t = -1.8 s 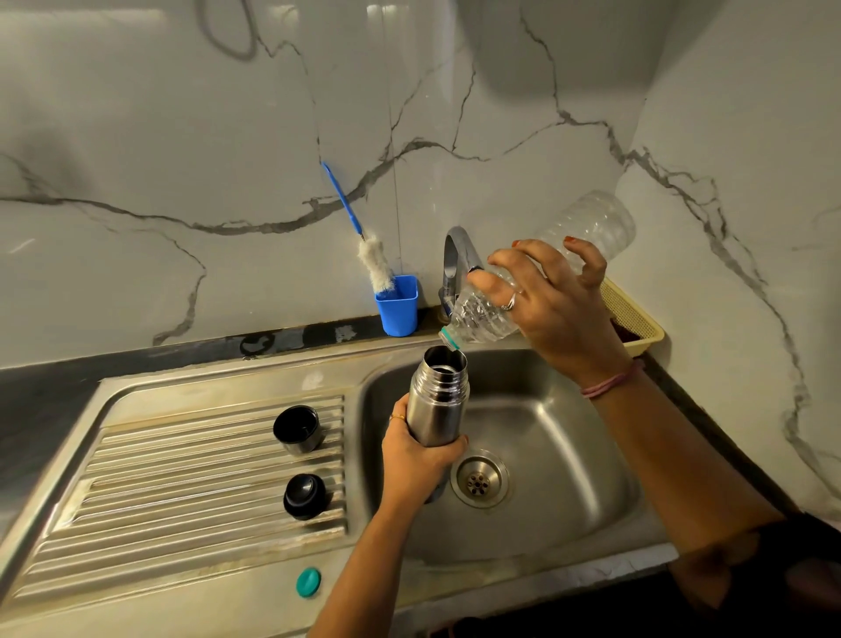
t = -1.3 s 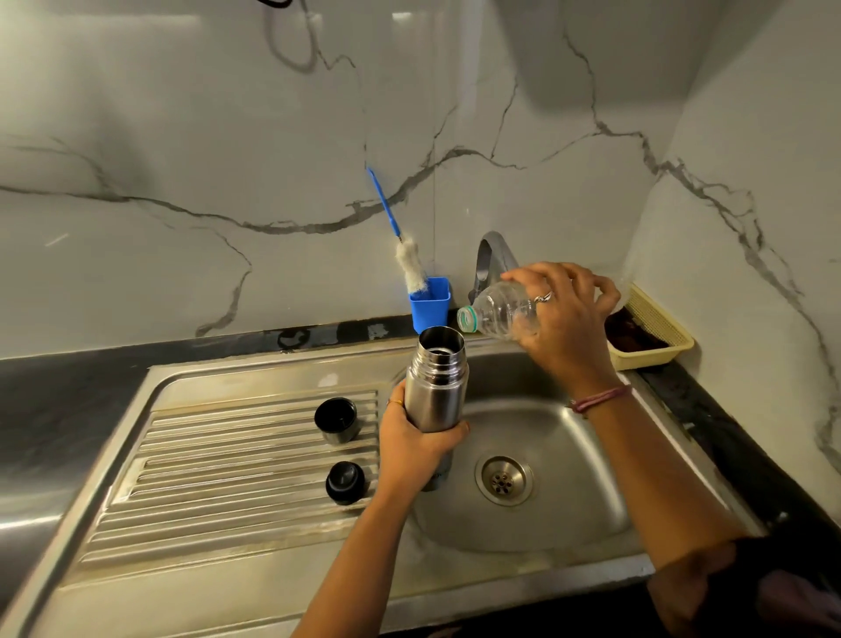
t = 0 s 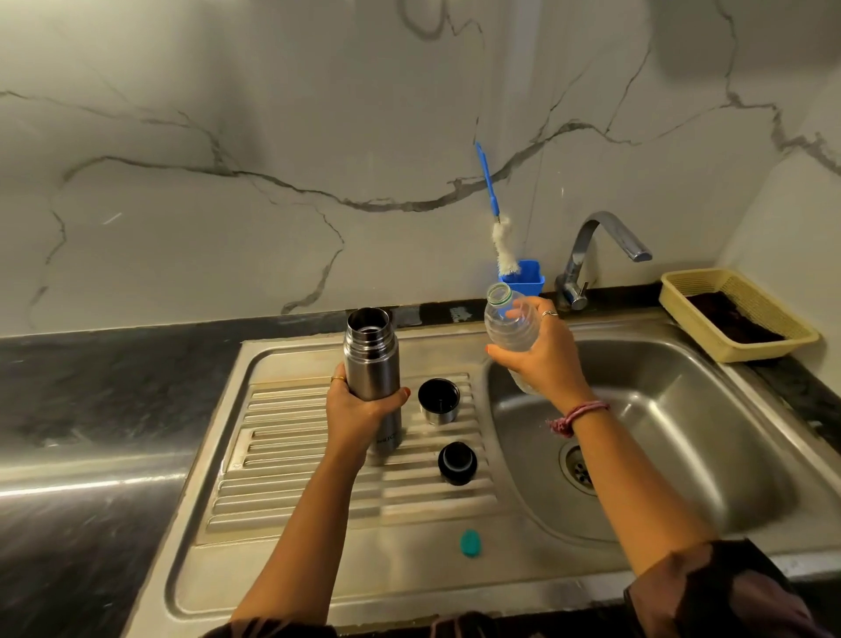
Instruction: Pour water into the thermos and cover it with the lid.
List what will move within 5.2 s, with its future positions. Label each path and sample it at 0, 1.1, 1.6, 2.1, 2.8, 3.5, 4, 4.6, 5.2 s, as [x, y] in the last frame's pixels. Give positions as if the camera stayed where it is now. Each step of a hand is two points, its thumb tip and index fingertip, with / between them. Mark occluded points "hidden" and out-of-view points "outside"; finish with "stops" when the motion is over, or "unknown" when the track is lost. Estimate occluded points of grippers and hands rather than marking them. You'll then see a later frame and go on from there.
clear plastic water bottle: [514, 337] [532, 378] [555, 435] [564, 449] [590, 430] [590, 460] [520, 396] [473, 324] [448, 315]
teal bottle cap: [470, 542] [470, 542] [470, 542] [488, 534] [550, 380] [561, 379] [473, 343] [483, 276] [452, 271]
left hand: [410, 396]/[372, 362] [406, 436]/[334, 397] [475, 541]/[446, 514] [500, 526]/[483, 513] [540, 390]/[548, 365] [543, 381]/[544, 355] [444, 412]/[444, 392] [339, 436]/[344, 427] [335, 413]/[340, 406]
right hand: [481, 348]/[510, 304] [502, 389]/[532, 346] [521, 449]/[556, 402] [533, 465]/[557, 413] [555, 445]/[570, 381] [555, 467]/[542, 422] [520, 426]/[528, 379] [461, 343]/[483, 319] [437, 332]/[458, 310]

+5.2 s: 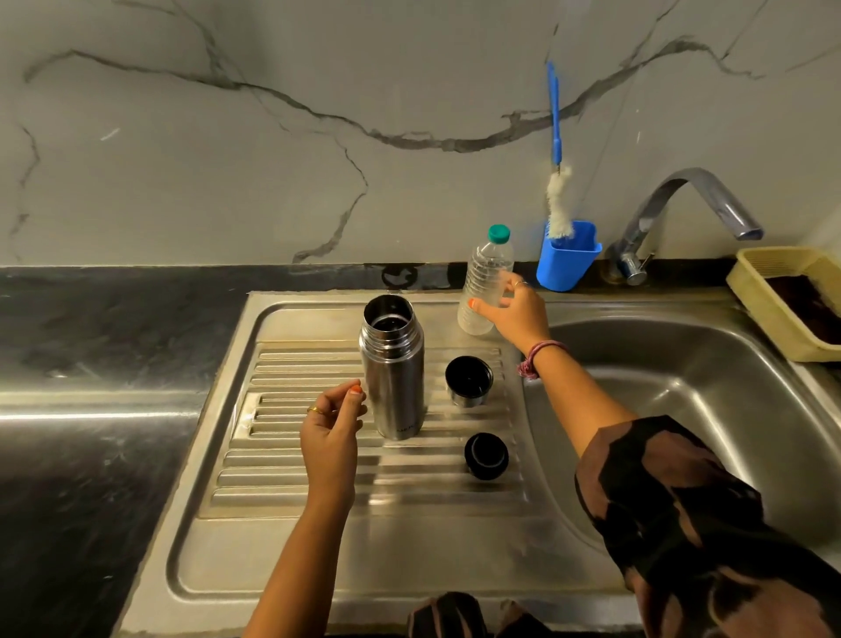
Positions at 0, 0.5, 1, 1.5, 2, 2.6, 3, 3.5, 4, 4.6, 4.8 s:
stainless steel thermos: [394, 372] [394, 372] [394, 372] [394, 369] [402, 375] [585, 385] [677, 404] [730, 412] [751, 415] stops
black thermos stopper: [486, 455] [486, 455] [486, 455] [488, 454] [552, 447] [742, 396] outside outside [840, 347] [820, 346] [813, 347]
left hand: [353, 393]/[359, 385] [356, 398]/[364, 390] [397, 426]/[356, 386] [441, 395]/[387, 355] [441, 394]/[399, 362] [625, 423]/[571, 375] [712, 444]/[654, 387] [755, 454]/[706, 395] [773, 454]/[729, 392] [781, 455]/[739, 394] [778, 456]/[738, 396]
right hand: [472, 302]/[496, 277] [485, 316]/[511, 282] [502, 439]/[511, 393] [475, 486]/[489, 435] [541, 479]/[557, 434] [749, 421]/[764, 367] outside outside outside outside/[796, 306] outside/[787, 312]

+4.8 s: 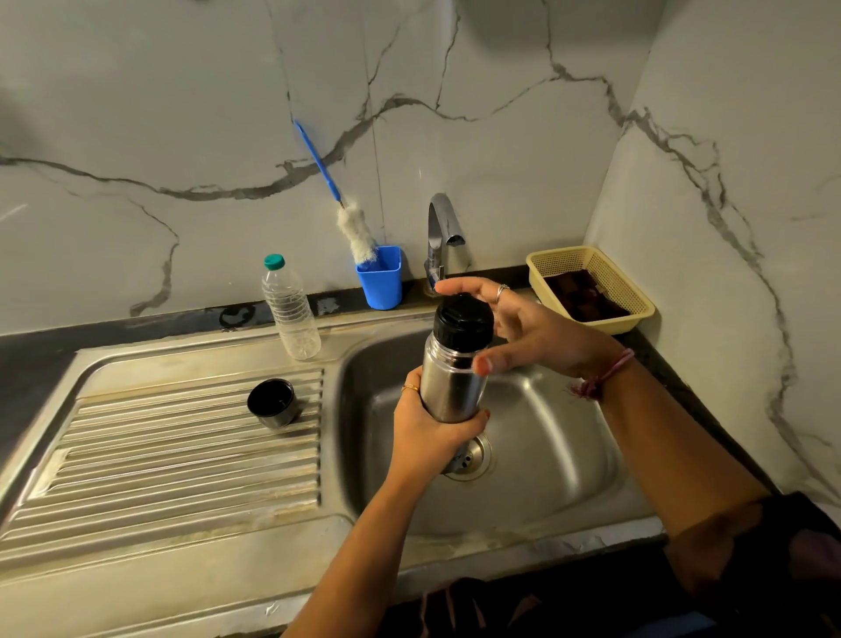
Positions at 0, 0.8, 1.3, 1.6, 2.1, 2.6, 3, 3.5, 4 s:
black thermos stopper: [463, 322] [466, 323] [464, 322] [470, 322] [472, 327] [474, 335] [478, 344] [476, 342] [485, 351]
right hand: [465, 370]/[439, 298] [441, 360]/[437, 296] [435, 353]/[455, 305] [424, 351]/[468, 305] [452, 364]/[453, 303] [464, 353]/[461, 297] [477, 368]/[456, 317] [481, 371]/[449, 324] [499, 378]/[453, 325]

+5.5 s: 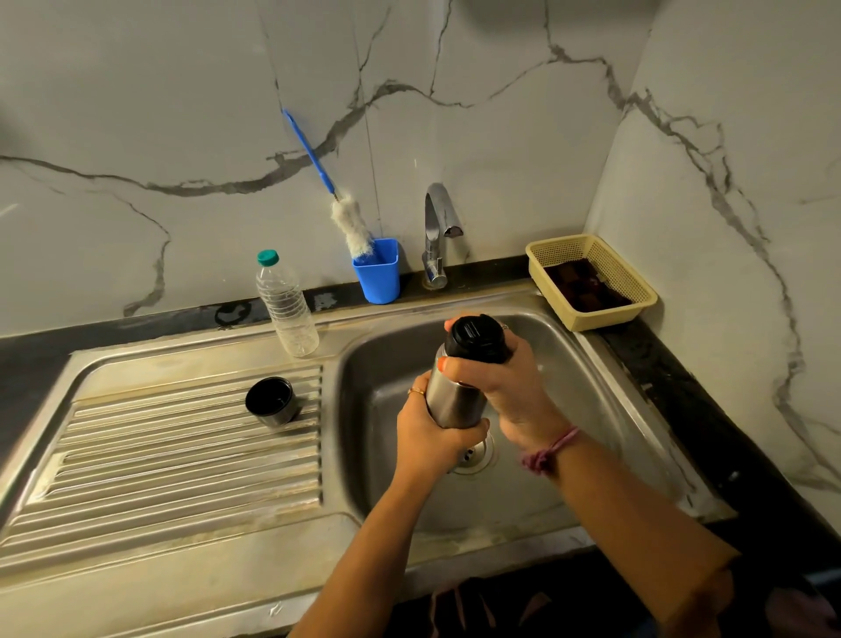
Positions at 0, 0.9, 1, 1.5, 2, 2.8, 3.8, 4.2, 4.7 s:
stainless steel thermos: [456, 401] [358, 417] [321, 422] [178, 445] [164, 438] [332, 401] [448, 378] [453, 376] [455, 377]
black thermos stopper: [476, 341] [343, 324] [300, 325] [143, 346] [138, 345] [325, 309] hidden hidden hidden
steel cup lid with black interior: [272, 401] [272, 401] [272, 401] [272, 401] [282, 393] [409, 276] [455, 291] [463, 288] [467, 295]
left hand: [489, 429]/[451, 386] [401, 437]/[364, 395] [358, 441]/[326, 396] [225, 458]/[196, 424] [207, 453]/[185, 420] [376, 418]/[339, 381] [487, 399]/[442, 351] [492, 395]/[449, 348] [496, 396]/[451, 353]
right hand: [440, 372]/[448, 333] [382, 303]/[360, 312] [350, 324]/[337, 329] [261, 420]/[302, 360] [266, 407]/[306, 372] [398, 295]/[410, 237] [456, 338]/[442, 259] [455, 340]/[446, 262] [436, 330]/[461, 280]

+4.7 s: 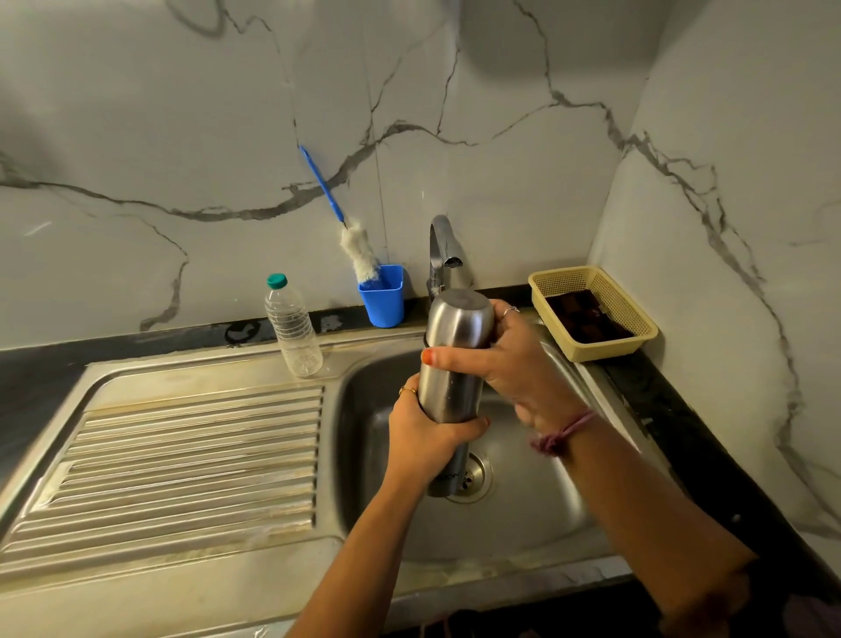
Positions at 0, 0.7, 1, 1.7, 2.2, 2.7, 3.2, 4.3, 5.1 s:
stainless steel thermos: [449, 404] [444, 406] [446, 406] [446, 404] [451, 417] [450, 412] [434, 408] [176, 391] [133, 345]
steel cup lid with black interior: [460, 325] [456, 328] [456, 330] [457, 328] [469, 348] [459, 337] [433, 341] [142, 327] [100, 294]
left hand: [489, 424]/[446, 380] [482, 422]/[439, 378] [484, 423]/[441, 379] [484, 421]/[441, 377] [482, 448]/[452, 395] [480, 436]/[449, 390] [461, 437]/[439, 392] [173, 416]/[170, 365] [134, 358]/[129, 325]
right hand: [428, 357]/[456, 309] [438, 371]/[440, 320] [440, 379]/[439, 322] [432, 364]/[444, 322] [458, 397]/[432, 327] [429, 375]/[430, 329] [432, 412]/[426, 353] [156, 402]/[166, 342] [125, 345]/[143, 305]

